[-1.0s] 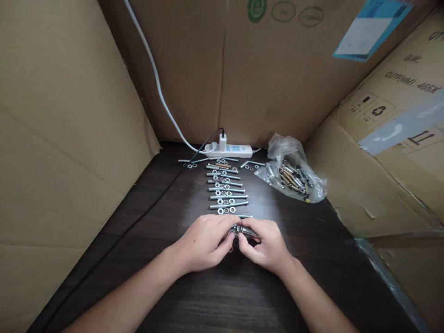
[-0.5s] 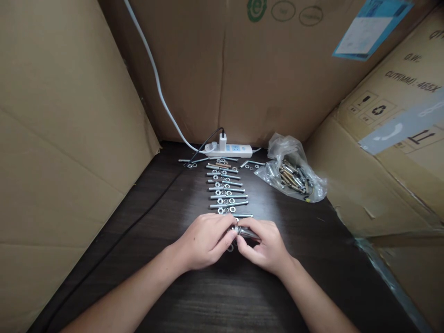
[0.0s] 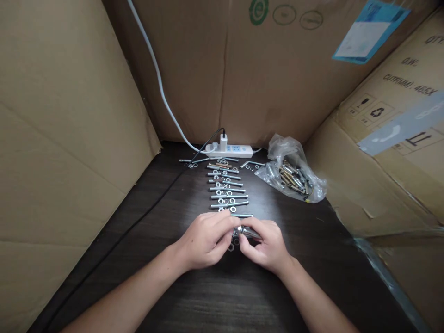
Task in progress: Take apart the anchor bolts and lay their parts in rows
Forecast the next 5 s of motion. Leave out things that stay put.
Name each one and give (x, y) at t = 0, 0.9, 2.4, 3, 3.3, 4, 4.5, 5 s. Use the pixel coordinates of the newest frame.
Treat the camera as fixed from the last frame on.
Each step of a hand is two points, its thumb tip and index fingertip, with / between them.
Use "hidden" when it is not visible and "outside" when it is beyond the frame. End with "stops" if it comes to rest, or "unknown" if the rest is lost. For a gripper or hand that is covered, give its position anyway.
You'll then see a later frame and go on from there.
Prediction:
silver hex nut: (238, 229) (237, 228) (237, 229) (237, 228) (237, 227) (237, 228) (236, 228) (227, 222)
left hand: (230, 233)/(240, 232) (232, 229)/(235, 231) (233, 228)/(234, 233) (233, 227)/(236, 231) (231, 228)/(241, 224) (234, 227)/(235, 232) (233, 236)/(237, 231) (231, 215)/(222, 231)

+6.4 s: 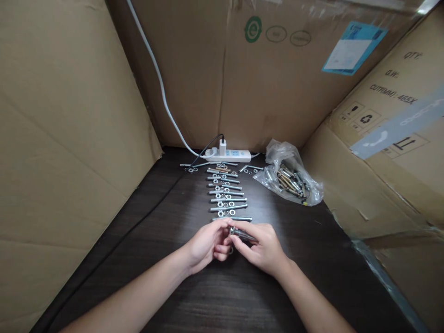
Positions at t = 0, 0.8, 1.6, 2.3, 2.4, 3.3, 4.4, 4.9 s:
silver anchor bolt: (243, 235) (243, 233) (243, 232) (245, 234) (246, 237) (237, 264) (242, 239) (240, 234)
split lock washer: (231, 229) (230, 229) (226, 230) (226, 238) hidden hidden hidden hidden
left hand: (232, 224)/(231, 232) (232, 223)/(230, 234) (231, 222)/(231, 232) (236, 228)/(238, 231) (241, 229)/(242, 234) (243, 269)/(232, 272) (243, 239)/(245, 245) (238, 234)/(232, 241)
right hand: (235, 238)/(227, 225) (236, 235)/(229, 224) (237, 235)/(230, 224) (243, 238)/(236, 229) (242, 240)/(235, 229) (237, 244)/(225, 238) (245, 227)/(238, 227) (247, 226)/(239, 222)

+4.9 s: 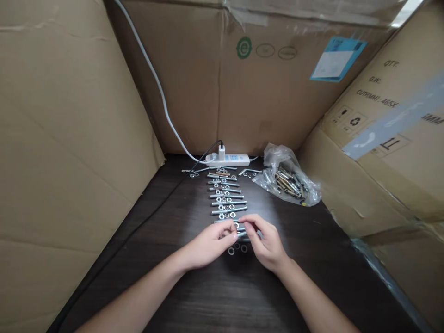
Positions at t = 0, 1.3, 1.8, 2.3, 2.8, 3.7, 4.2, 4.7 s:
silver anchor bolt: (240, 235) (192, 179) (195, 176) (194, 176) (191, 177) (195, 200) (194, 191) (196, 177)
left hand: (239, 235)/(233, 242) (194, 181)/(192, 180) (193, 180)/(195, 177) (193, 180)/(194, 177) (189, 180)/(190, 177) (195, 194)/(196, 194) (190, 189)/(191, 192) (195, 180)/(195, 180)
right hand: (246, 227)/(239, 224) (248, 224)/(242, 217) (247, 222)/(241, 215) (247, 223)/(241, 215) (246, 223)/(241, 218) (246, 223)/(241, 224) (246, 225)/(240, 226) (245, 225)/(239, 227)

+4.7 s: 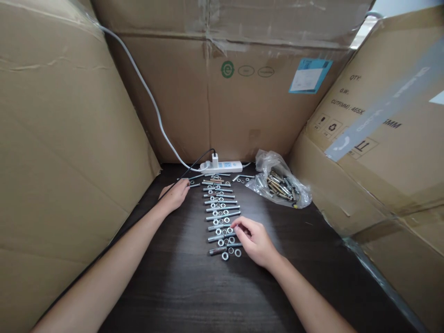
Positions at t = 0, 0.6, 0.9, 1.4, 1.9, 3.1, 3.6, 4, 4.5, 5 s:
left hand: (189, 187)/(190, 187) (179, 187)/(181, 183) (180, 192)/(182, 186) (181, 188)/(181, 187) (182, 186)/(183, 185) (183, 191)/(188, 188) (176, 206)/(184, 198) (181, 206)/(186, 192) (185, 204)/(189, 189) (183, 204)/(187, 186)
right hand: (237, 229)/(232, 231) (239, 228)/(232, 232) (239, 228)/(232, 232) (239, 229)/(232, 233) (238, 230)/(232, 233) (238, 231)/(232, 234) (236, 234)/(230, 238) stops

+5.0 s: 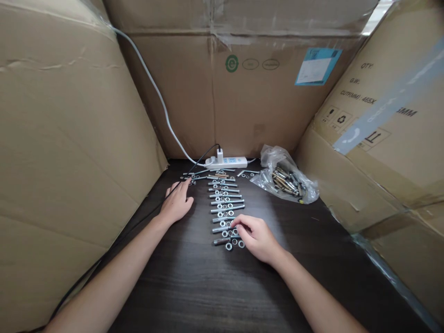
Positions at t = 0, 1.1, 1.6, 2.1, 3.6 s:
gold anchor bolt: hidden hidden hidden (284, 188) (246, 206)
left hand: (188, 197)/(192, 180) (192, 198)/(197, 187) (198, 197)/(200, 197) (202, 201)/(204, 205) (224, 215)/(227, 207)
right hand: (239, 226)/(232, 230) (240, 225)/(233, 228) (285, 195)/(280, 193) (288, 191)/(286, 186) (257, 207)/(255, 205)

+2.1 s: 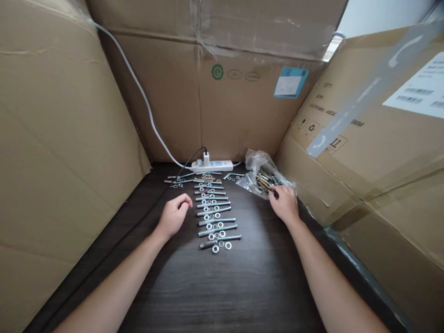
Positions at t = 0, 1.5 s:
gold anchor bolt: (268, 190) (233, 207)
left hand: (188, 204)/(190, 208) (210, 217)/(213, 209)
right hand: (271, 193)/(270, 188) (243, 208)/(241, 206)

